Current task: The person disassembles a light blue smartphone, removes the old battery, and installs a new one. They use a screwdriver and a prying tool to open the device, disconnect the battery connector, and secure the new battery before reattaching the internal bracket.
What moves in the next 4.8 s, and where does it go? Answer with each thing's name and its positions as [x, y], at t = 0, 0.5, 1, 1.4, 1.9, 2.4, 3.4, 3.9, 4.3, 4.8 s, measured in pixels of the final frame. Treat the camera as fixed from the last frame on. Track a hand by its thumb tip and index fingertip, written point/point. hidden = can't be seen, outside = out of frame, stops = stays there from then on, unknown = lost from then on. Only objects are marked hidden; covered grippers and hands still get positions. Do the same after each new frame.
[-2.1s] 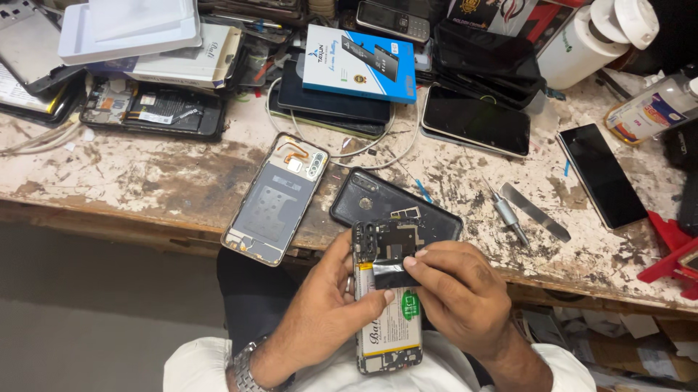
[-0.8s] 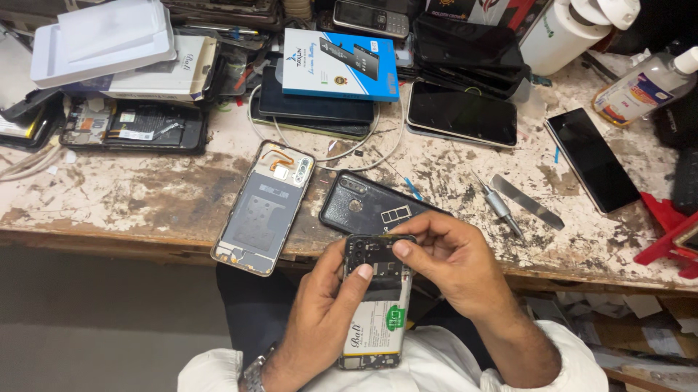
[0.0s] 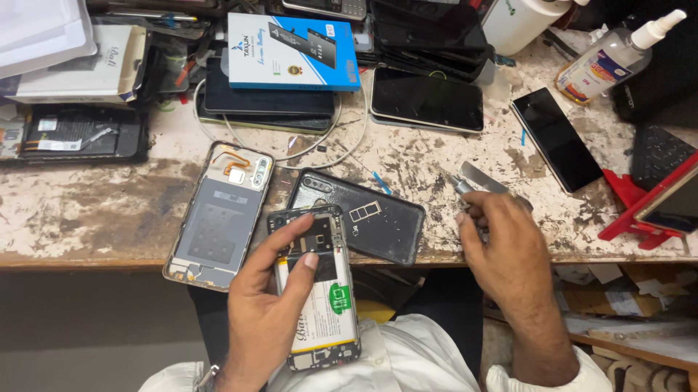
opened smartphone with white battery: [314, 289] [312, 284] [296, 283] [306, 275] [315, 276] [318, 277] [342, 281] [342, 281] [343, 287] [344, 292]
silver precision screwdriver: [471, 196] [475, 190] [474, 196] [499, 218] [467, 227] [446, 232] [423, 251] [419, 260] [423, 269] [412, 270]
left hand: [313, 264]/[309, 222] [310, 257]/[306, 216] [292, 259]/[281, 214] [305, 259]/[289, 206] [314, 258]/[302, 209] [319, 253]/[320, 215] [353, 256]/[359, 241] [351, 255]/[359, 245] [352, 260]/[361, 247] [352, 274]/[355, 223]
right hand: [462, 219]/[471, 202] [466, 198]/[475, 180] [479, 201]/[479, 192] [484, 226]/[488, 205] [457, 238]/[481, 212] [437, 242]/[454, 216] [430, 262]/[460, 233] [423, 272]/[454, 243] [424, 279]/[456, 253] [414, 279]/[433, 255]

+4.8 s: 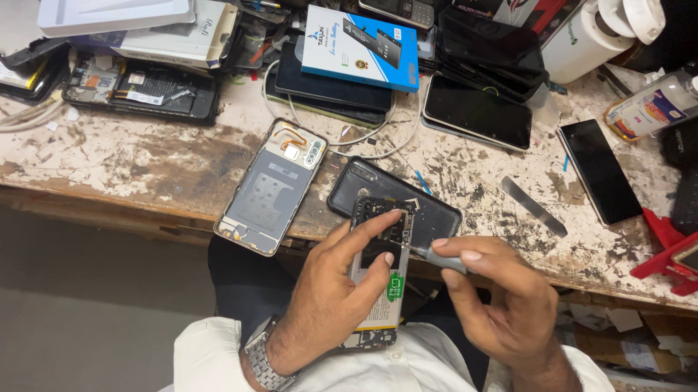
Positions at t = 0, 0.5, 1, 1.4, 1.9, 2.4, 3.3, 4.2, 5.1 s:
opened smartphone with white battery: [378, 273] [376, 277] [379, 282] [385, 285] [393, 278] [403, 269] [404, 203] [394, 239] [391, 251]
silver precision screwdriver: [449, 261] [420, 259] [426, 262] [435, 256] [444, 250] [475, 220] [512, 184] [451, 226] [452, 239]
left hand: [388, 258]/[398, 211] [385, 264]/[395, 217] [388, 269]/[398, 219] [394, 269]/[405, 216] [404, 265]/[413, 214] [412, 257]/[420, 206] [412, 190]/[418, 150] [410, 222]/[412, 214] [403, 228]/[408, 224]
right hand: [446, 274]/[472, 251] [431, 277]/[436, 260] [435, 288]/[428, 258] [443, 294]/[431, 261] [442, 263]/[443, 219] [456, 267]/[450, 239] [503, 188]/[506, 173] [458, 235]/[468, 219] [458, 247]/[470, 232]

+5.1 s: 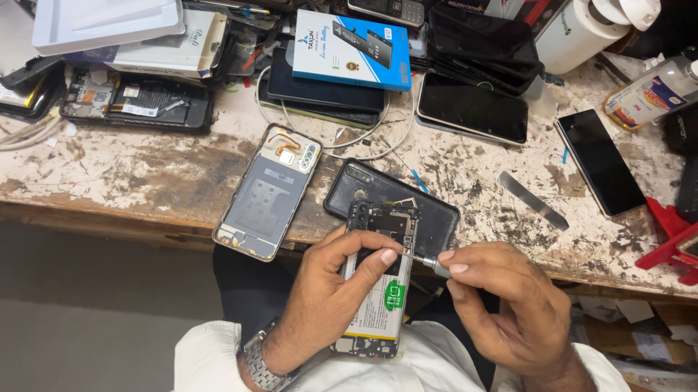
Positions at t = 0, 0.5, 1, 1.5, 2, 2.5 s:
opened smartphone with white battery: [376, 281] [377, 282] [373, 303] [350, 317] [363, 320] [372, 315]
silver precision screwdriver: [443, 269] [449, 268] [412, 259] [383, 275] [402, 261] [406, 274]
left hand: [388, 255]/[395, 249] [394, 256]/[400, 245] [379, 286]/[397, 257] [358, 302]/[376, 273] [367, 305]/[389, 272] [377, 297]/[398, 266]
right hand: [450, 277]/[462, 263] [456, 276]/[472, 262] [420, 265]/[428, 252] [388, 276]/[394, 264] [407, 274]/[410, 236] [415, 284]/[409, 261]

